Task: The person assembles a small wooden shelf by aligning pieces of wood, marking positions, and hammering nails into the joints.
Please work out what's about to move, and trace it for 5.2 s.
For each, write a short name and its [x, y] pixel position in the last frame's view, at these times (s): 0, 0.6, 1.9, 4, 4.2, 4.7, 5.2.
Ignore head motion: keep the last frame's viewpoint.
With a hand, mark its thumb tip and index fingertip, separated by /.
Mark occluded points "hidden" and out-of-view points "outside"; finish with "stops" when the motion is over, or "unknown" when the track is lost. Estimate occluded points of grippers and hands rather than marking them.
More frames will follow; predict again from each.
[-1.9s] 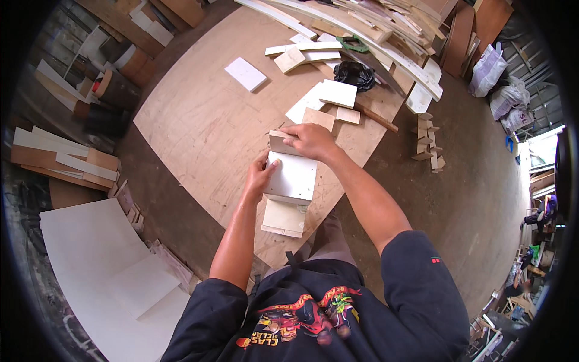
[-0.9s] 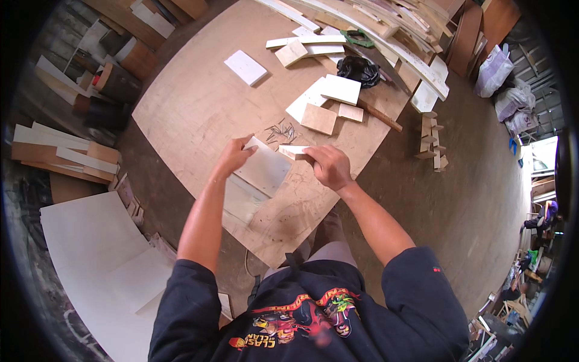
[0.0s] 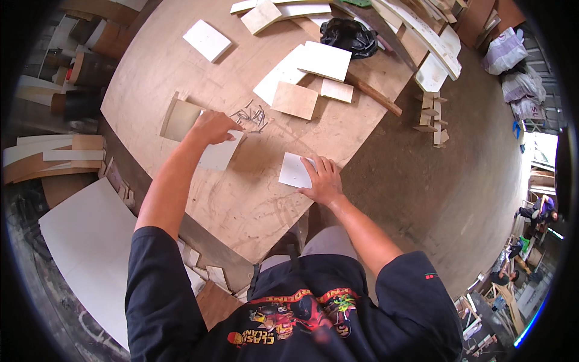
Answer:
partly assembled wooden shelf: [201, 132] [205, 132] [235, 171] [193, 146] stops
small rectangular wooden board: [298, 171] [303, 176] [236, 131] [278, 161] [285, 162] stops
left hand: [232, 141]/[239, 131] [219, 137]/[209, 118] [221, 136]/[218, 136] [232, 135]/[224, 122] [290, 169]/[274, 150] stops
right hand: [301, 189]/[304, 160] [303, 174]/[314, 158] [244, 133]/[247, 107] [280, 165]/[285, 149] [269, 131]/[270, 125] [263, 121]/[262, 120] [262, 113]/[263, 113]

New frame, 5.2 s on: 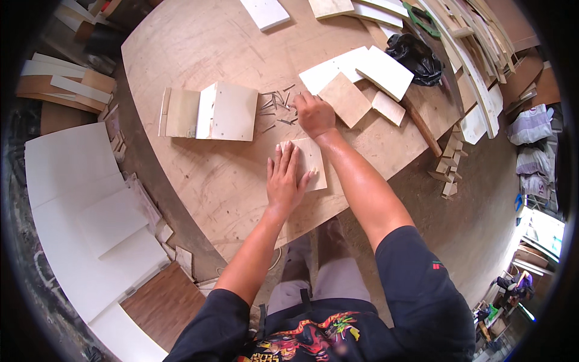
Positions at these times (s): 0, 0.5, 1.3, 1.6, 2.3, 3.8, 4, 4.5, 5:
wooden-handled hammer: [419, 122] [419, 122] [419, 122] [419, 122] [421, 123] [434, 147] [430, 146] [341, 176] [338, 173]
steel nail: hidden [295, 103] [312, 146] [313, 145] [310, 144] [302, 143] [304, 143] hidden hidden
right hand: [298, 104]/[299, 104] [298, 105]/[297, 104] [318, 140]/[317, 140] [317, 141]/[317, 140] [408, 115]/[420, 110] [437, 174]/[429, 178] [429, 176]/[422, 180] [351, 209]/[359, 185] [349, 209]/[356, 186]

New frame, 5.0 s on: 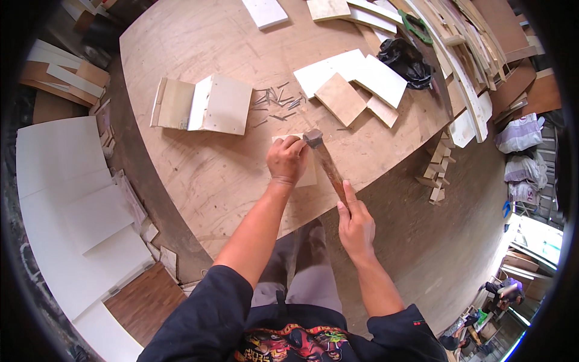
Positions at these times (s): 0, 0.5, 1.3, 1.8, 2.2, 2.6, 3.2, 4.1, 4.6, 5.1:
wooden-handled hammer: [330, 168] [332, 169] [332, 169] [336, 172] [329, 171] [329, 170] [329, 169] [329, 167] [362, 160] [348, 157]
left hand: [303, 146]/[303, 147] [304, 146]/[304, 145] [305, 147]/[306, 143] [289, 128]/[277, 112] [290, 128]/[279, 112] unknown
right hand: [340, 206]/[348, 182] [342, 206]/[349, 183] [343, 206]/[351, 182] [346, 208]/[353, 185] [342, 206]/[348, 184] [341, 207]/[349, 184] [341, 205]/[348, 181] [345, 204]/[348, 177] [366, 194]/[374, 173] [358, 189]/[364, 168]

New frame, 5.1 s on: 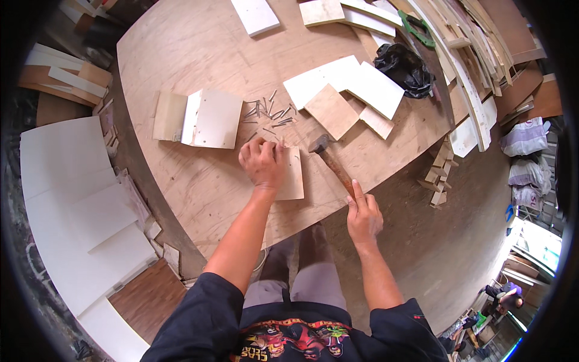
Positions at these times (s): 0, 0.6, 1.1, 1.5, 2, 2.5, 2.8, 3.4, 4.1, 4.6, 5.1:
wooden-handled hammer: [337, 170] [339, 171] [338, 171] [339, 173] [341, 175] [338, 178] [339, 179] [336, 189] [324, 212] [335, 210] [325, 210]
steel nail: hidden hidden hidden hidden [282, 171] [296, 179] [297, 177] [297, 179] [298, 180] [302, 177] hidden
left hand: [281, 143]/[273, 147] [278, 122]/[283, 117] [281, 120]/[282, 113] [281, 112]/[279, 109] [286, 172]/[285, 163] [296, 181]/[295, 177] stops
right hand: [349, 200]/[355, 180] [351, 200]/[357, 181] [349, 202]/[357, 183] [347, 201]/[355, 184] [344, 201]/[354, 186] [341, 204]/[352, 189] [341, 206]/[352, 191] [340, 218]/[351, 202] [331, 242]/[340, 224] [338, 239]/[349, 222] [331, 242]/[340, 224]

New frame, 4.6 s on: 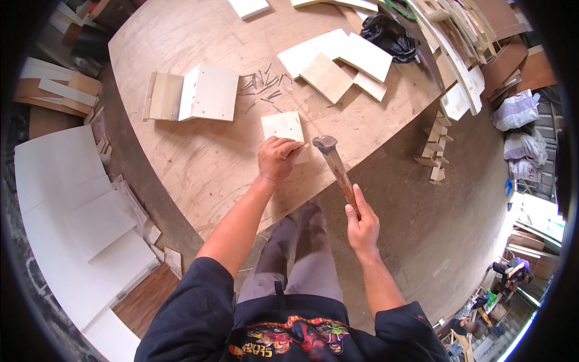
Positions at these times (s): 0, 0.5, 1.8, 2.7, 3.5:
wooden-handled hammer: [340, 175] [330, 175] stops
left hand: [301, 148]/[299, 146] [298, 150]/[298, 149] [283, 131]/[276, 114] stops
right hand: [347, 206]/[356, 185] [340, 209]/[347, 187] stops

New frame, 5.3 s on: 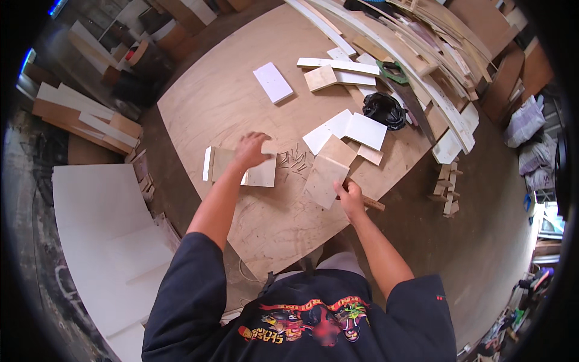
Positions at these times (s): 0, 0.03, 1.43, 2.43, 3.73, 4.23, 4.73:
partly assembled wooden shelf: [240, 167] [239, 167] [278, 215] [276, 227] [274, 227] [277, 226] [289, 251]
small rectangular wooden board: [326, 182] [326, 183] [267, 172] [268, 189] [260, 192] [277, 175] [302, 202]
left hand: [273, 157]/[268, 137] [271, 155]/[266, 136] [256, 188]/[263, 194] [251, 204]/[257, 202] [247, 205]/[254, 205] [252, 203]/[259, 201] [292, 211]/[289, 208]
right hand: [332, 183]/[333, 180] [332, 188]/[334, 183] [281, 176]/[268, 163] [288, 201]/[271, 185] [280, 206]/[263, 190] [289, 189]/[274, 177] [315, 220]/[298, 215]

